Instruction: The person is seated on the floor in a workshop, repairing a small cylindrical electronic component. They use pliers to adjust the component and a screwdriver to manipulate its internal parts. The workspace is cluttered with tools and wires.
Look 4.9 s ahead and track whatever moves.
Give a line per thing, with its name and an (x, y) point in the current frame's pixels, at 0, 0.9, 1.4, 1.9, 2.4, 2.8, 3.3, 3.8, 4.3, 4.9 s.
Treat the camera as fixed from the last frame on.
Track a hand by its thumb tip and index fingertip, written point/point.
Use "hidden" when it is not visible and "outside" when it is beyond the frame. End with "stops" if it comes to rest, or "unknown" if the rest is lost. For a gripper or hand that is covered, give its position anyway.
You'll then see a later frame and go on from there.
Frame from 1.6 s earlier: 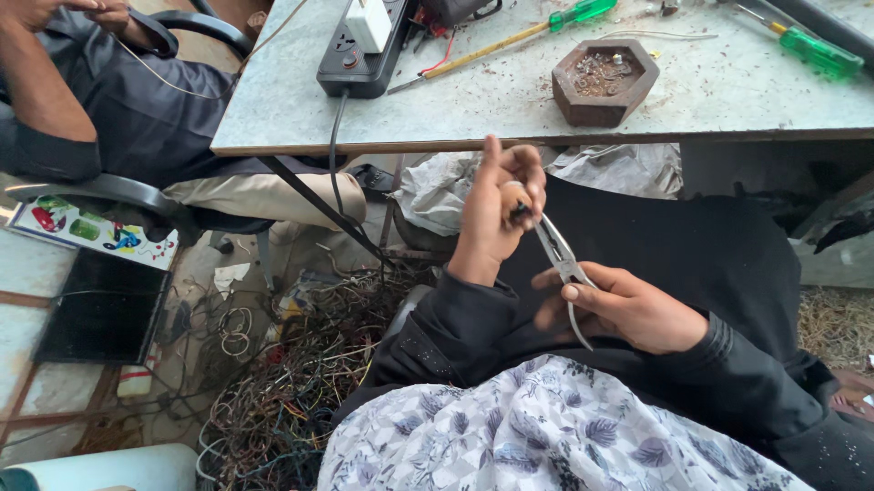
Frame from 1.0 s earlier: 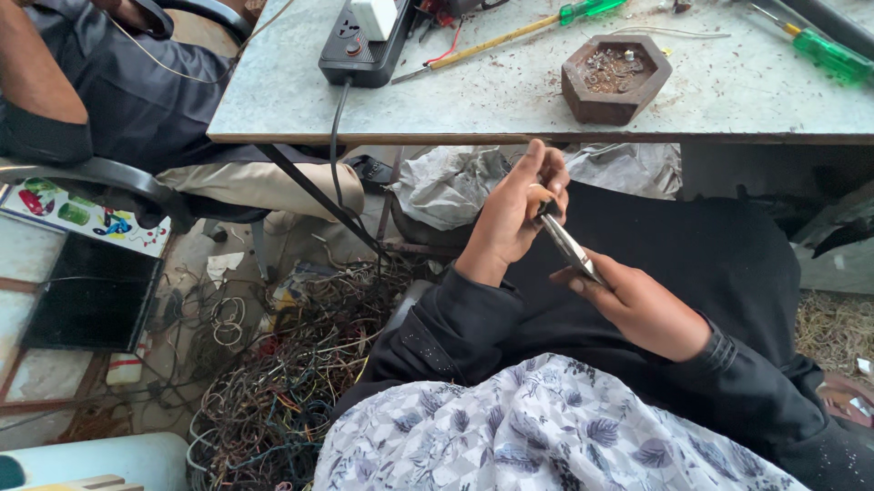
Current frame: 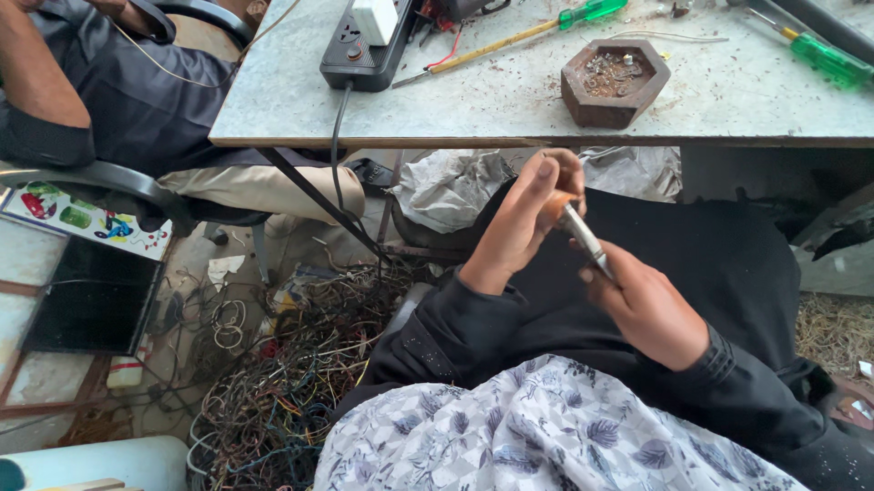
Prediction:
metal needle-nose pliers: (594, 251) (627, 268) (607, 264) (615, 256) (632, 244) (616, 251) (607, 254) (587, 266) (609, 263) (590, 257)
small cylindrical component with white cap: (559, 206) (579, 229) (562, 210) (563, 195) (573, 192) (575, 204) (569, 208) (559, 221) stops
left hand: (543, 165)/(576, 168) (577, 203)/(582, 228) (543, 172)/(576, 207) (539, 162)/(580, 184) (545, 164)/(580, 177) (559, 167)/(586, 212) (545, 179)/(592, 174) (558, 204)/(581, 162) (590, 216)/(611, 186) (569, 211)/(600, 160)
right hand: (591, 280)/(583, 247) (624, 299)/(608, 290) (609, 292)/(591, 283) (614, 285)/(613, 272) (631, 273)/(622, 244) (613, 274)/(600, 215) (602, 283)/(596, 273) (575, 290)/(572, 294) (596, 289)/(612, 301) (582, 282)/(573, 291)

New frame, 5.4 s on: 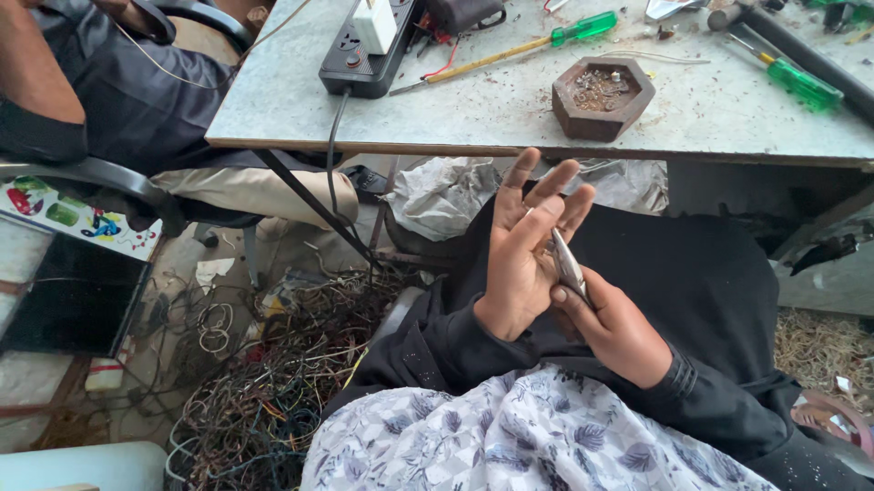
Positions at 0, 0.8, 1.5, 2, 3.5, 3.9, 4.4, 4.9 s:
metal needle-nose pliers: (571, 273) (589, 282) (571, 278) (578, 279) (587, 274) (599, 284) (587, 276) (662, 250)
small cylindrical component with white cap: (538, 222) (531, 234) (520, 220) (509, 205) (542, 225) (541, 243) (546, 236) (628, 196)
left hand: (547, 204)/(537, 154) (563, 223)/(580, 226) (519, 174)/(537, 163) (498, 164)/(527, 156) (560, 217)/(573, 197) (566, 226)/(601, 221) (563, 219)/(586, 186) (511, 449)/(541, 429)
right hand: (559, 293)/(549, 293) (577, 312)/(587, 309) (567, 303)/(547, 302) (571, 297)/(543, 283) (577, 305)/(574, 299) (593, 313)/(591, 323) (585, 301)/(577, 313) (641, 267)/(626, 278)

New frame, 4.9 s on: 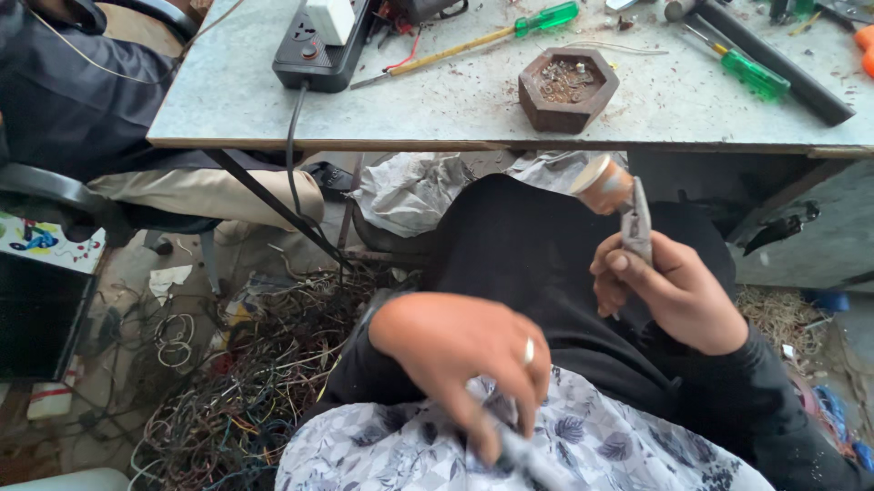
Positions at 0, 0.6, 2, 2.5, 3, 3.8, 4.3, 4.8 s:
metal needle-nose pliers: (636, 237) (675, 233) (648, 245) (582, 260) (590, 256) (770, 293) (629, 248) (660, 237)
small cylindrical component with white cap: (602, 184) (656, 173) (622, 189) (513, 175) (523, 174) (544, 201) (552, 210) (614, 241)
left hand: (493, 450)/(523, 426) (495, 450)/(546, 466) (562, 302)/(557, 258) (489, 170)/(528, 152) (493, 168)/(529, 143) (563, 237)/(536, 191) (575, 240)/(554, 195) (605, 277)/(616, 222)
right hand: (617, 255)/(602, 267) (648, 254)/(631, 257) (621, 268)/(608, 266) (575, 278)/(547, 266) (581, 278)/(552, 269) (672, 282)/(659, 258) (607, 267)/(595, 250) (622, 267)/(611, 224)

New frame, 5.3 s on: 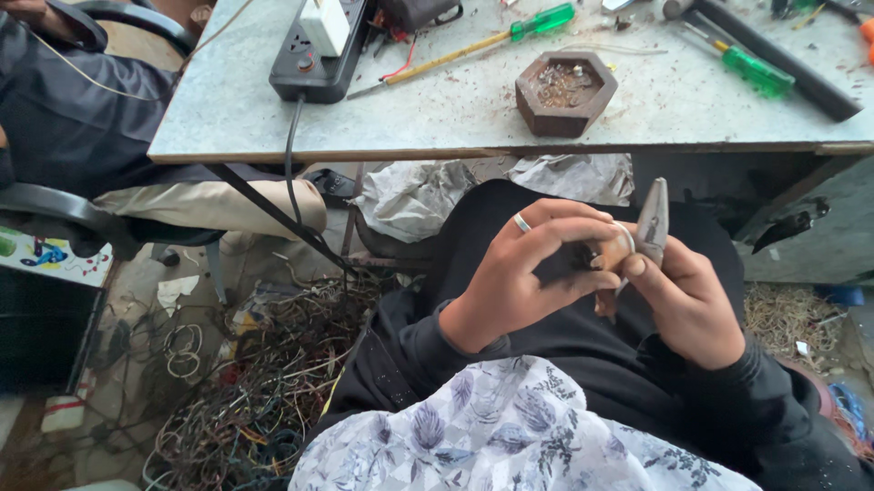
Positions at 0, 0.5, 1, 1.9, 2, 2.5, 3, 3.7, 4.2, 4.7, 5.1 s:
metal needle-nose pliers: (650, 240) (624, 258) (582, 255) (593, 250) (597, 252) (587, 242) (581, 235) (604, 248) (608, 257) (608, 250) (613, 256)
small cylindrical component with white cap: (613, 250) (557, 223) (533, 241) (543, 252) (545, 241) (541, 200) (536, 189) (558, 202) (569, 215) (560, 209) (568, 218)
left hand: (612, 283)/(609, 230) (549, 228)/(577, 191) (575, 234)/(584, 230) (580, 239)/(592, 219) (567, 225)/(580, 194) (549, 209)/(542, 166) (538, 197)/(540, 163) (575, 233)/(563, 179) (582, 242)/(572, 194) (574, 232)/(557, 191) (584, 244)/(570, 204)
right hand: (630, 259)/(606, 229) (596, 279)/(577, 265) (593, 280)/(580, 261) (590, 277)/(578, 256) (590, 279)/(580, 251) (579, 269)/(585, 228) (569, 282)/(582, 237) (582, 308)/(586, 249) (580, 295)/(581, 253) (578, 277)/(622, 240) (585, 283)/(607, 248)

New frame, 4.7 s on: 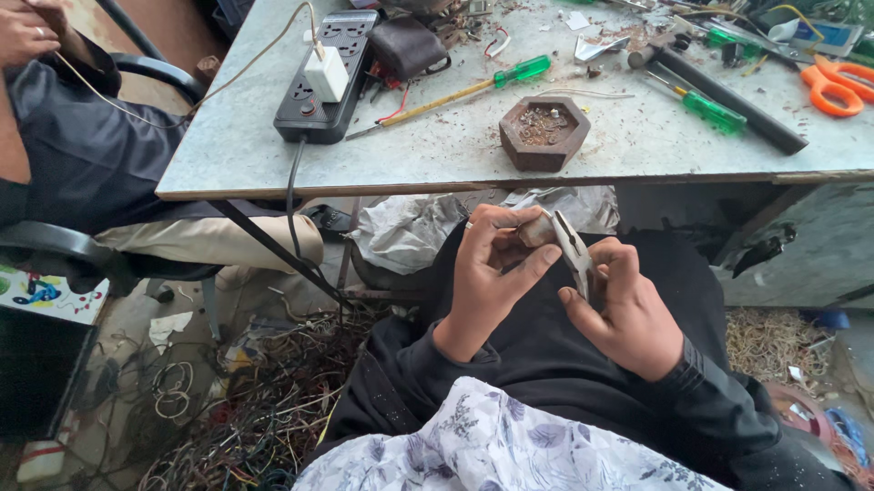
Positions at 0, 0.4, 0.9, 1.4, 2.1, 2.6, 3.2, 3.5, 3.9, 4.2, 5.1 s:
metal needle-nose pliers: (579, 263) (587, 268) (584, 269) (580, 258) (642, 146) (639, 132) stops
small cylindrical component with white cap: (539, 230) (547, 239) (542, 240) (530, 229) (484, 225) (484, 227) (471, 232) (468, 237) (472, 244) (472, 245) (498, 251)
short green-handled screwdriver: (696, 104) (696, 104) (696, 104) (696, 104) (696, 104) (682, 110) (587, 246) (524, 287) (519, 299) (512, 287) (538, 308)
left hand: (553, 251)/(537, 214) (562, 261)/(548, 226) (553, 258)/(538, 225) (535, 241)/(519, 201) (469, 208)/(480, 203) (480, 214)/(491, 194) (434, 208)/(469, 208) (426, 213)/(468, 209) (433, 219)/(475, 217) (430, 240)/(482, 182) (459, 249)/(504, 183)
right hand: (561, 293)/(599, 258) (567, 299)/(586, 267) (568, 310)/(565, 281) (571, 299)/(565, 274) (637, 165)/(645, 146) (692, 126)/(700, 107) (585, 255)/(585, 213) (529, 302)/(515, 258) (524, 317)/(503, 263) (527, 324)/(507, 270) (537, 319)/(532, 279)

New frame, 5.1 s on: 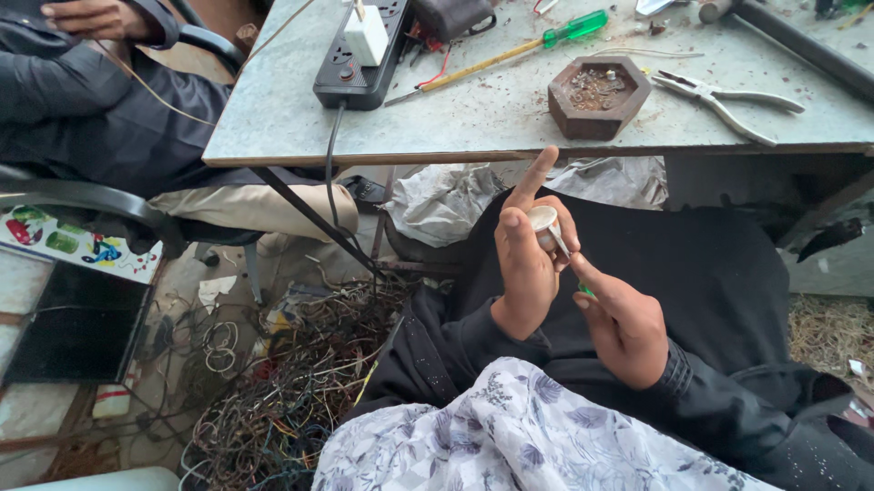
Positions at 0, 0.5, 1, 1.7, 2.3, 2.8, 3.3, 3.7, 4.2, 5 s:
small cylindrical component with white cap: (544, 225) (610, 256) (542, 202) (558, 200) (559, 207) (557, 205) (566, 211) (570, 213) (561, 197) (533, 217)
short green-handled screwdriver: (583, 286) (744, 244) (627, 262) (631, 259) (618, 262) (629, 267) (641, 276) (631, 281) (706, 253) (605, 281)
left hand: (502, 221)/(552, 151) (571, 214)/(618, 181) (496, 180)/(553, 164) (531, 187)/(560, 164) (531, 191)/(564, 183) (572, 212)/(571, 187) (586, 221)/(544, 156) (590, 230)/(522, 161) (564, 207)/(569, 174) (504, 204)/(536, 181)
right hand: (581, 298)/(577, 256) (704, 252)/(714, 211) (615, 280)/(614, 232) (619, 278)/(613, 221) (611, 284)/(599, 225) (623, 287)/(610, 228) (627, 295)/(616, 235) (627, 292)/(624, 248) (696, 265)/(711, 205) (598, 302)/(579, 244)

